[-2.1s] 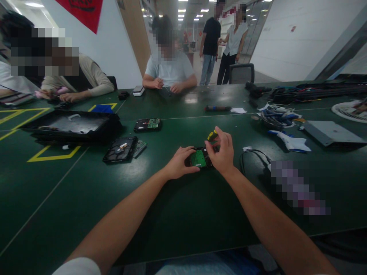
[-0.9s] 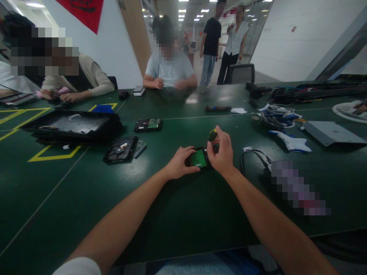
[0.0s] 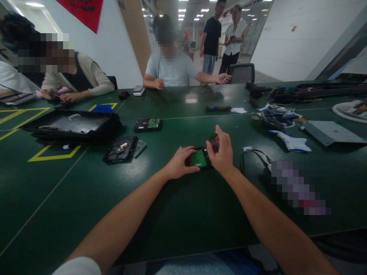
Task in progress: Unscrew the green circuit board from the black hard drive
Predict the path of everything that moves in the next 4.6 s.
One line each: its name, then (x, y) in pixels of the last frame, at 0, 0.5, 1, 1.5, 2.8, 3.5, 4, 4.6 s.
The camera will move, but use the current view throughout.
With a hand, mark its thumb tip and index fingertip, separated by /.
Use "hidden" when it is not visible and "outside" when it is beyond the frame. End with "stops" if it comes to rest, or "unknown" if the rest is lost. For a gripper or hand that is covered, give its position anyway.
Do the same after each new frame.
yellow and black screwdriver: (213, 139) (213, 139) (229, 145) (229, 152) (225, 154) (225, 152) (225, 153) (226, 155)
right hand: (209, 143)/(217, 126) (209, 143)/(216, 126) (226, 136)/(232, 125) (225, 142)/(222, 138) (222, 142)/(217, 142) (209, 142)/(211, 142) (210, 142)/(211, 143) (213, 142)/(212, 143)

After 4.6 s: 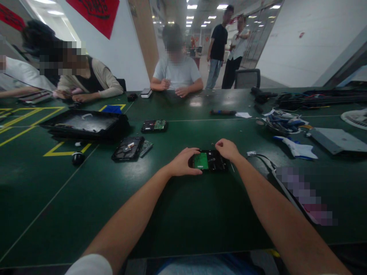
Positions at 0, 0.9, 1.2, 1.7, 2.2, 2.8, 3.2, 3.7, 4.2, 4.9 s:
yellow and black screwdriver: (229, 159) (228, 175) (230, 174) (231, 172) hidden hidden hidden hidden (226, 158) hidden
left hand: (200, 174)/(202, 153) (194, 151)/(191, 145) (197, 156)/(193, 146) (197, 158)/(199, 150) stops
right hand: (217, 145)/(216, 146) (216, 160)/(214, 161) (217, 158)/(215, 159) (215, 157)/(214, 158) (212, 148)/(211, 149) (212, 147)/(211, 148) (204, 150)/(203, 150) (203, 151)/(202, 151) (215, 147)/(211, 147) (210, 179)/(211, 171)

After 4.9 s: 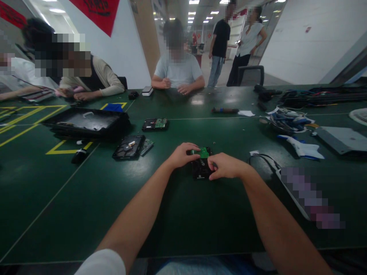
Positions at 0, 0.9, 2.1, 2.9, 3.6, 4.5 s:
yellow and black screwdriver: hidden hidden (231, 160) (219, 137) (214, 138) (213, 138)
right hand: (211, 179)/(213, 170) (211, 179)/(213, 171) (214, 152)/(216, 149) (217, 141)/(219, 127) (212, 142)/(219, 126) (212, 143)/(217, 126)

